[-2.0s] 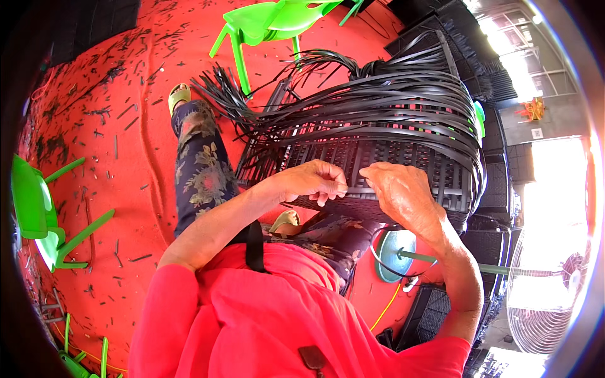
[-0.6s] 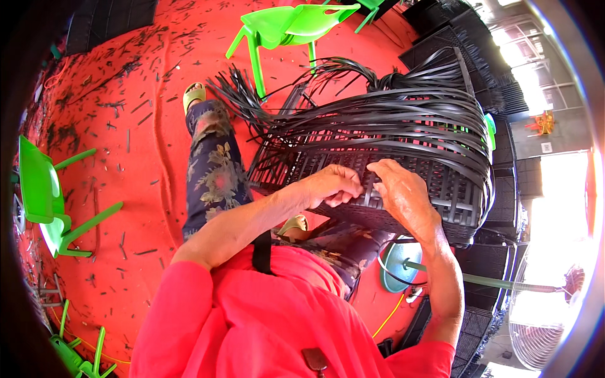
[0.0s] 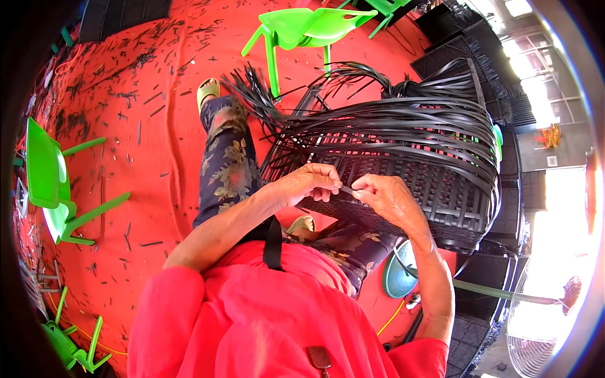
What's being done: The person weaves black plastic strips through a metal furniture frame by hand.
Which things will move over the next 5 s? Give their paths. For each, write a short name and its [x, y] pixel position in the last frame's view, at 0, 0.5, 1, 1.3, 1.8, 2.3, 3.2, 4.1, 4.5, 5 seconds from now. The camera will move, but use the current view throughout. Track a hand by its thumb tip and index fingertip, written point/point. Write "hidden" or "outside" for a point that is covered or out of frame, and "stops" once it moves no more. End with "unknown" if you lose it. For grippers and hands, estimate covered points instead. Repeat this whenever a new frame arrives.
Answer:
metal furniture frame with black weaving: [392, 156] [391, 156] [391, 156] [401, 150] [406, 142] [409, 149] [420, 152] [471, 129] [442, 100] [454, 103]
single black plastic strip: [347, 191] [366, 185] [359, 192] [348, 197] [304, 197] [198, 211] [246, 179] hidden hidden hidden
left hand: [337, 182]/[335, 184] [354, 185]/[366, 183] [356, 190]/[350, 192] [346, 191]/[335, 192] [285, 194]/[275, 200] [97, 204]/[91, 205] [308, 206]/[302, 200] [386, 175]/[389, 117] [351, 139]/[332, 70] [387, 170]/[404, 146]
right hand: [361, 188]/[359, 185] [377, 178]/[379, 182] [373, 199]/[373, 192] [427, 220]/[442, 197] [438, 221]/[478, 198] [449, 228]/[483, 204] [455, 219]/[485, 202] [388, 233]/[403, 222] [406, 199]/[431, 185] [410, 189]/[434, 172]

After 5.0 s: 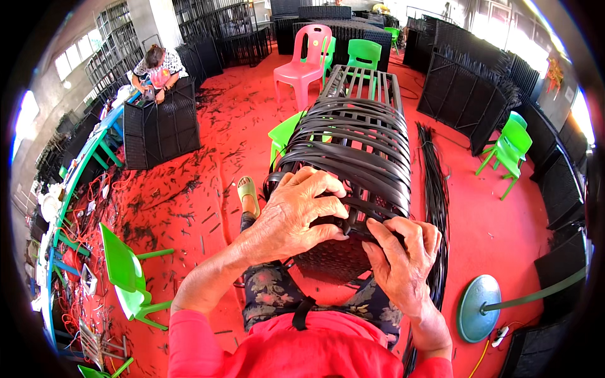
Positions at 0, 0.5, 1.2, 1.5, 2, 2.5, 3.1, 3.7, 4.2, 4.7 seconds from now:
metal furniture frame with black weaving: [348, 165] [350, 166] [350, 163] [351, 162] [351, 162] [355, 164] [350, 162] [344, 155] [339, 155] [344, 157]
left hand: [337, 235]/[339, 214] [331, 220]/[342, 209] [341, 219]/[344, 213] [337, 218]/[349, 214] [328, 204]/[345, 196] [335, 209]/[347, 205] [304, 197]/[306, 187] [325, 198]/[329, 187] [298, 193]/[304, 183] [323, 195]/[325, 184]
right hand: [370, 242]/[374, 221] [359, 229]/[362, 220] [362, 227]/[366, 216] [368, 229]/[374, 217] [360, 227]/[363, 210] [363, 229]/[368, 213] [355, 228]/[365, 220] [352, 227]/[358, 217] [342, 220]/[350, 215] [356, 205]/[360, 200]

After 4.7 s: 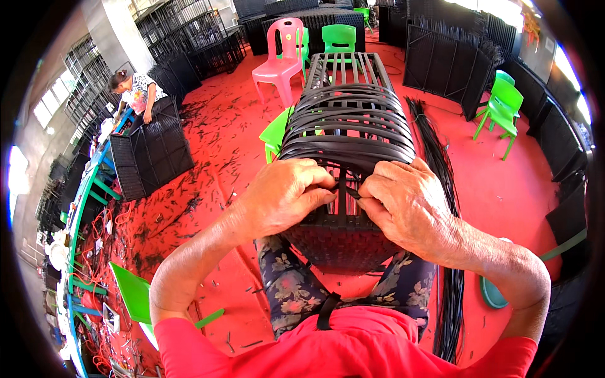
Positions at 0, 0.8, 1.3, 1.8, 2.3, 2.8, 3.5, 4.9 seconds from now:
left hand: [330, 195]/[330, 184] [336, 211]/[310, 210] [338, 212]/[316, 211] [343, 214]/[315, 218] [336, 218]/[313, 217] [373, 243]/[372, 213] [376, 222]/[363, 212] [340, 223]/[309, 208]
right hand: [368, 200]/[371, 195] [359, 200]/[354, 194] [367, 205]/[361, 187] [373, 217]/[362, 216] [406, 243]/[416, 212] [398, 245]/[407, 214] [405, 221]/[406, 218] [374, 246]/[375, 221]

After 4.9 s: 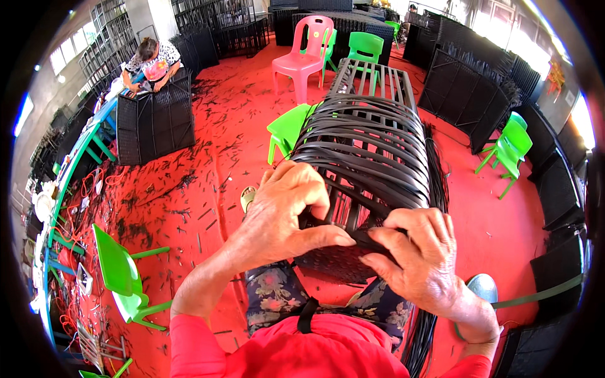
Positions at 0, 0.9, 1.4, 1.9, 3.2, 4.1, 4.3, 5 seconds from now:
metal furniture frame with black weaving: [364, 161] [336, 170] [338, 181] [342, 199] [324, 156] [316, 161] [319, 159] [320, 157]
single black plastic strip: hidden hidden [245, 279] [259, 287] hidden hidden hidden hidden
left hand: [345, 232]/[315, 211] [295, 244]/[295, 214] [305, 260]/[308, 235] [311, 272]/[311, 254] [312, 248]/[303, 210] [309, 243]/[303, 212] [309, 243]/[305, 212] [307, 242]/[305, 219]
right hand: [372, 261]/[378, 236] [365, 252]/[360, 228] [381, 247]/[395, 227] [398, 246]/[417, 230] [335, 253]/[337, 211] [330, 233]/[335, 216] [323, 223]/[329, 217] [318, 229]/[324, 225]

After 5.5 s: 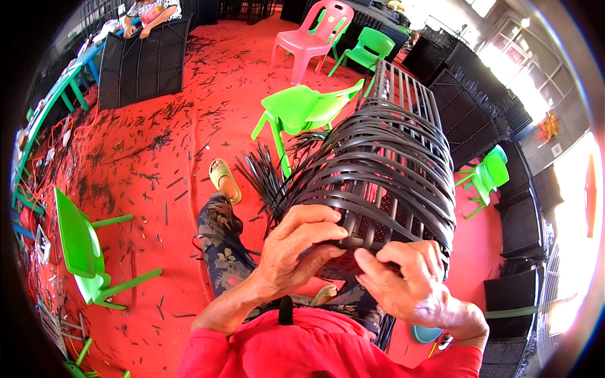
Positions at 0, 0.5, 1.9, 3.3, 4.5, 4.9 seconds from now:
metal furniture frame with black weaving: [380, 175] [396, 176] [405, 182] [393, 172] [375, 193] [372, 195]
single black plastic strip: hidden hidden hidden hidden [238, 241] [257, 262]
left hand: [341, 253]/[342, 231] [343, 253]/[358, 226] [355, 263]/[371, 246] [335, 259]/[253, 190] [320, 267]/[317, 257] [317, 277]/[313, 274]
right hand: [374, 271]/[369, 248] [385, 264]/[395, 236] [394, 276]/[430, 262] [352, 283]/[405, 244] [418, 249]/[441, 218] [420, 260]/[444, 232]

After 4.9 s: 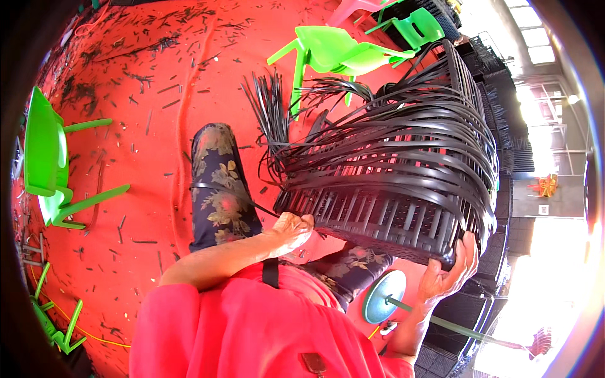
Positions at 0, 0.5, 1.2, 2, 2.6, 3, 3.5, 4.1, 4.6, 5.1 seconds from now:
metal furniture frame with black weaving: [397, 165] [397, 163] [417, 169] [438, 189] [438, 190] [447, 190] [452, 193] [450, 205] [431, 198] [426, 195]
single black plastic strip: [241, 197] [240, 194] [284, 207] [325, 220] [330, 219] [332, 225] [348, 230] [331, 232] [313, 222] [312, 221]
left hand: [301, 230]/[298, 226] [324, 244]/[322, 219] [397, 256]/[399, 237] [416, 262]/[420, 249] [417, 263]/[424, 253] [417, 262]/[422, 249] [431, 262]/[440, 252] [400, 259]/[419, 256] [393, 254]/[399, 244] [395, 255]/[400, 249]
right hand: [435, 255]/[462, 235] [435, 263]/[466, 244] [431, 269]/[451, 248] [443, 271]/[455, 257] [441, 272]/[452, 260] [454, 273]/[472, 262] [449, 270]/[465, 257] [446, 256]/[463, 259] [447, 262]/[467, 264] [432, 264]/[445, 255]

